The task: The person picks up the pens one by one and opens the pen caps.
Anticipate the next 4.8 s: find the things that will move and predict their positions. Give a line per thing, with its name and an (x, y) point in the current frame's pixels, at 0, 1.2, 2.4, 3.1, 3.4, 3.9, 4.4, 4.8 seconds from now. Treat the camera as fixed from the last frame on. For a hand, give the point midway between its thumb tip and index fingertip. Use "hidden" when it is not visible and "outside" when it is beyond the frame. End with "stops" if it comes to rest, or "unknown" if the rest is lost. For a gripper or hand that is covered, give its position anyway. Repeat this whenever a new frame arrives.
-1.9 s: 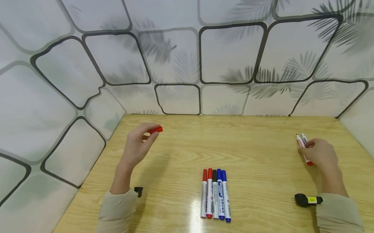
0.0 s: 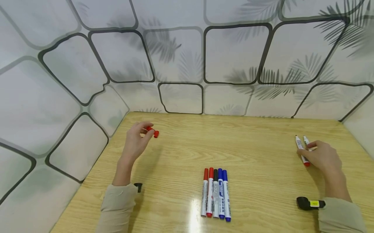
white marker with red end: (302, 151) (302, 151) (302, 152) (298, 153) stops
left hand: (154, 128) (145, 133) (150, 131) (147, 123) (150, 119) (153, 117) stops
right hand: (304, 149) (302, 143) (299, 142) (280, 141) (270, 144) (244, 156) (227, 172) (222, 181)

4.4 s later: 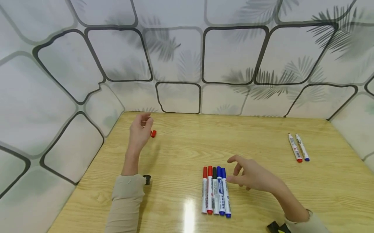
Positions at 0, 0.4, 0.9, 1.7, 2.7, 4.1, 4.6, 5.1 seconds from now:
slim blue whiteboard marker: (226, 194) (226, 194) (226, 193) (233, 188) (242, 175) (247, 160) (240, 165) (235, 172)
slim blue marker cap: (223, 173) (223, 173) (223, 173) (228, 169) (230, 159) (234, 144) (224, 158) (219, 167)
left hand: (151, 116) (154, 117) (155, 118) (154, 118) (155, 119) (185, 130) (210, 152) (222, 170)
right hand: (226, 170) (221, 178) (220, 178) (228, 175) (237, 166) (242, 156) (238, 164) (233, 171)

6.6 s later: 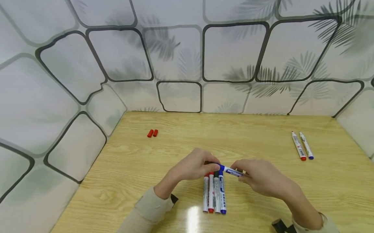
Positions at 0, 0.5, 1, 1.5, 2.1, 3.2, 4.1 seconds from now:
slim blue whiteboard marker: (236, 173) (234, 170) (278, 153) (268, 155) (286, 145) (289, 143) (293, 148)
slim blue marker cap: (220, 168) (219, 165) (170, 132) (178, 132) (176, 132) (169, 131) (152, 125)
left hand: (220, 168) (217, 164) (171, 134) (178, 132) (180, 131) (170, 130) (152, 124)
right hand: (233, 175) (232, 172) (278, 159) (266, 158) (281, 145) (286, 141) (291, 146)

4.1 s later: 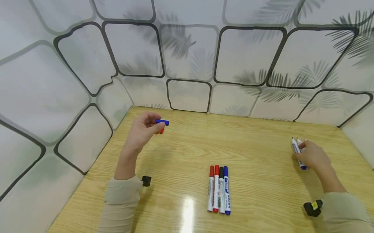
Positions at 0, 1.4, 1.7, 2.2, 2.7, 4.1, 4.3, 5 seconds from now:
slim blue marker cap: (162, 122) (162, 125) (161, 125) (159, 125) (151, 124) (154, 129) stops
left hand: (162, 121) (162, 123) (163, 122) (161, 122) (152, 121) (150, 125) (148, 123) (147, 118)
right hand: (297, 152) (299, 153) stops

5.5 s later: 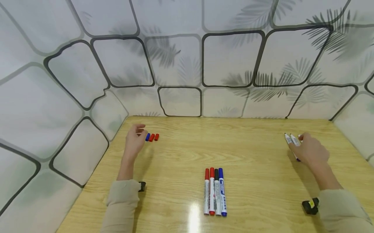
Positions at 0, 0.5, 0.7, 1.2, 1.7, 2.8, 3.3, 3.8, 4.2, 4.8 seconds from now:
thick blue whiteboard marker: (222, 192) (222, 192) (222, 192) (222, 192) (222, 192) (222, 192) (231, 187) (235, 183) (238, 178) (244, 165)
thick blue marker cap: (220, 173) (220, 173) (220, 173) (220, 173) (220, 173) (220, 172) (222, 170) (221, 171) (224, 166) (231, 152)
left hand: (145, 128) (151, 128) (154, 126) (165, 128) unknown
right hand: (295, 142) (278, 135) (271, 137) (249, 144) (229, 160) (219, 184) (226, 182) (232, 177) (235, 171) (242, 164)

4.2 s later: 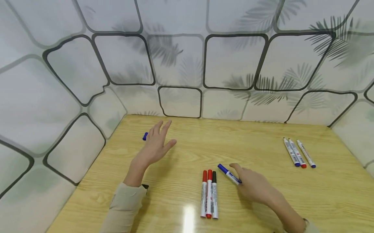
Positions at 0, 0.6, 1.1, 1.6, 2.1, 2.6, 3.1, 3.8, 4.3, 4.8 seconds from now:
thick blue whiteboard marker: (237, 181) (243, 167) (242, 166) (239, 170) (235, 173) (235, 174) (235, 176) (233, 180) (243, 172) (247, 167)
thick blue marker cap: (223, 168) (230, 154) (228, 156) (223, 164) (221, 166) (220, 169) (218, 171) (218, 173) (198, 151) (202, 151)
left hand: (173, 130) (185, 135) (208, 150) (224, 166) (222, 167) (222, 170) (220, 172) (217, 174) (200, 153) (205, 153)
right hand: (234, 174) (241, 167) (242, 167) (236, 171) (230, 173) (229, 174) (229, 176) (229, 180) (244, 175) (245, 169)

